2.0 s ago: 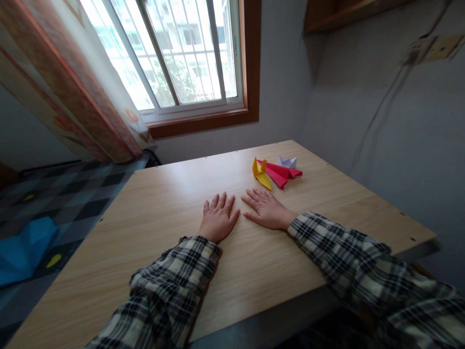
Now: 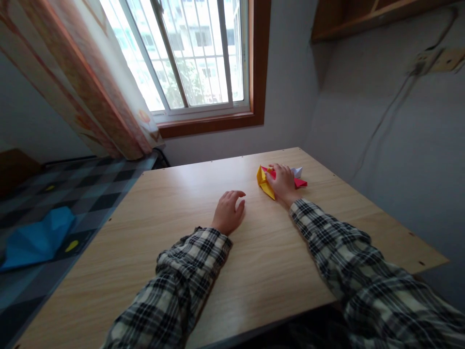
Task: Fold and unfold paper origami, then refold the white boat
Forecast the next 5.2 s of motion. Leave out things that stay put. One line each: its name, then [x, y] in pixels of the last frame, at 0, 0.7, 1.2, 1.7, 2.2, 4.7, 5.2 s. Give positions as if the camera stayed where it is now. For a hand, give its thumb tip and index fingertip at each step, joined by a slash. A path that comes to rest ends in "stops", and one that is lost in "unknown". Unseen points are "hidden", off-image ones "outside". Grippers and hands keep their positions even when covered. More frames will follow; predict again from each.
yellow origami paper crane: [264, 180] [244, 189] [242, 189] [235, 188] [236, 188] [233, 190] [232, 190]
left hand: [243, 201]/[246, 197] [242, 196]/[235, 183] [248, 200]/[239, 186] [238, 192]/[234, 186] [234, 189]/[235, 186] [228, 187]/[228, 186] [229, 187]/[228, 186]
right hand: [268, 173]/[269, 168] [257, 182]/[258, 181] [252, 185]/[253, 183] [249, 186]/[248, 182] [248, 189]/[247, 182] unknown

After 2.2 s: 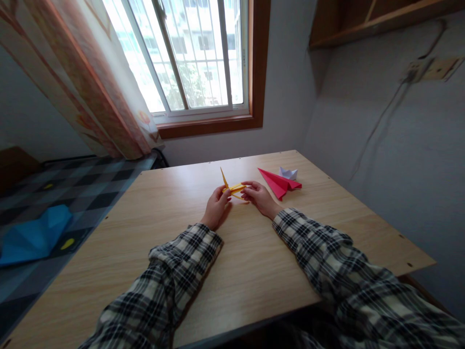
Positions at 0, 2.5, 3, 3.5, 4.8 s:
left hand: [229, 190]/[230, 187] [223, 188]/[223, 187] [224, 188]/[223, 187] [222, 189]/[223, 187] [232, 195]/[235, 196]

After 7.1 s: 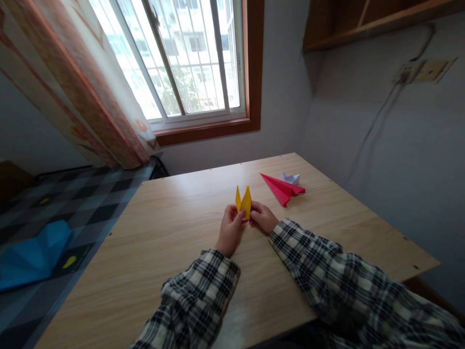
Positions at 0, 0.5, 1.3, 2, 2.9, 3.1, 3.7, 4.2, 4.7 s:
yellow origami paper crane: [244, 204] [241, 202] [242, 201] [242, 203] [241, 210] [241, 209] [244, 214] stops
left hand: [245, 210]/[242, 210] [242, 209]/[240, 210] [242, 210]/[239, 210] [236, 205]/[241, 207] [240, 211]/[238, 210] [240, 210]/[238, 212] [243, 213]/[242, 214] [246, 215]/[245, 217] [242, 213]/[241, 214]
right hand: [249, 215]/[242, 211] [248, 204]/[246, 210] [243, 210]/[248, 208] [246, 206]/[244, 209] [245, 212]/[245, 200] [245, 211]/[244, 200] [244, 214]/[247, 191] [243, 215]/[245, 197] [240, 214]/[239, 206]

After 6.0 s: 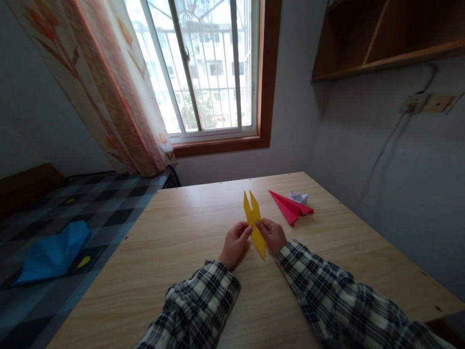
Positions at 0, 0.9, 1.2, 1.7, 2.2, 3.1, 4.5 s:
yellow origami paper crane: [255, 223] [252, 226] [255, 226] [253, 226] [253, 229] [253, 230] [241, 221]
left hand: [253, 227]/[254, 229] [250, 227]/[245, 221] [256, 228]/[252, 228] [254, 228]/[254, 227] [251, 227]/[254, 223] [250, 226]/[242, 224] [238, 222]/[235, 214]
right hand: [256, 222]/[258, 231] [255, 224]/[254, 226] [255, 224]/[255, 226] [252, 226]/[255, 226] [254, 223]/[251, 222] [255, 223]/[254, 224] [249, 232]/[252, 229]

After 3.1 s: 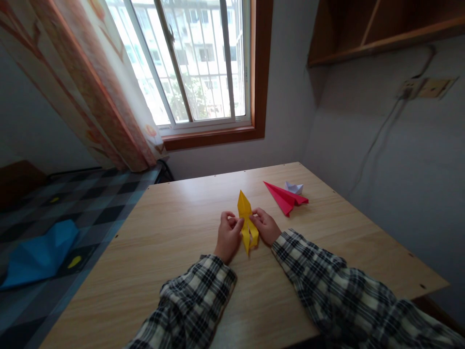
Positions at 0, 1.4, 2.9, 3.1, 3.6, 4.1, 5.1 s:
yellow origami paper crane: [247, 223] [235, 215] [244, 217] stops
left hand: [244, 219]/[236, 218] [232, 216]/[229, 207] [243, 220]/[241, 212] [246, 223]/[247, 214] [247, 225]/[250, 213] [247, 224]/[251, 213] [243, 224]/[246, 212]
right hand: [249, 216]/[249, 217] [243, 225]/[247, 222] [251, 221]/[250, 216] [251, 220]/[252, 214] stops

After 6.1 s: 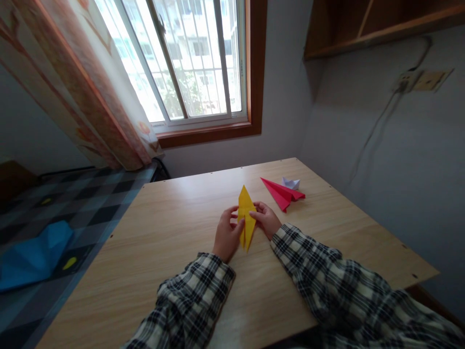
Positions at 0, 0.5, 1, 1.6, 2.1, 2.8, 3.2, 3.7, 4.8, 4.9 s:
yellow origami paper crane: [246, 216] [247, 218] [244, 217] [243, 218] [243, 214] [234, 206] [237, 208] [241, 212] [240, 217] [239, 217]
right hand: [249, 213]/[250, 206] [248, 215]/[250, 207] [248, 213]/[250, 207] [253, 205]/[249, 207] [247, 217]/[248, 203] [244, 220]/[235, 218] [247, 216]/[243, 209] [249, 213]/[249, 212] [250, 207]/[250, 210] [249, 208]/[249, 211]

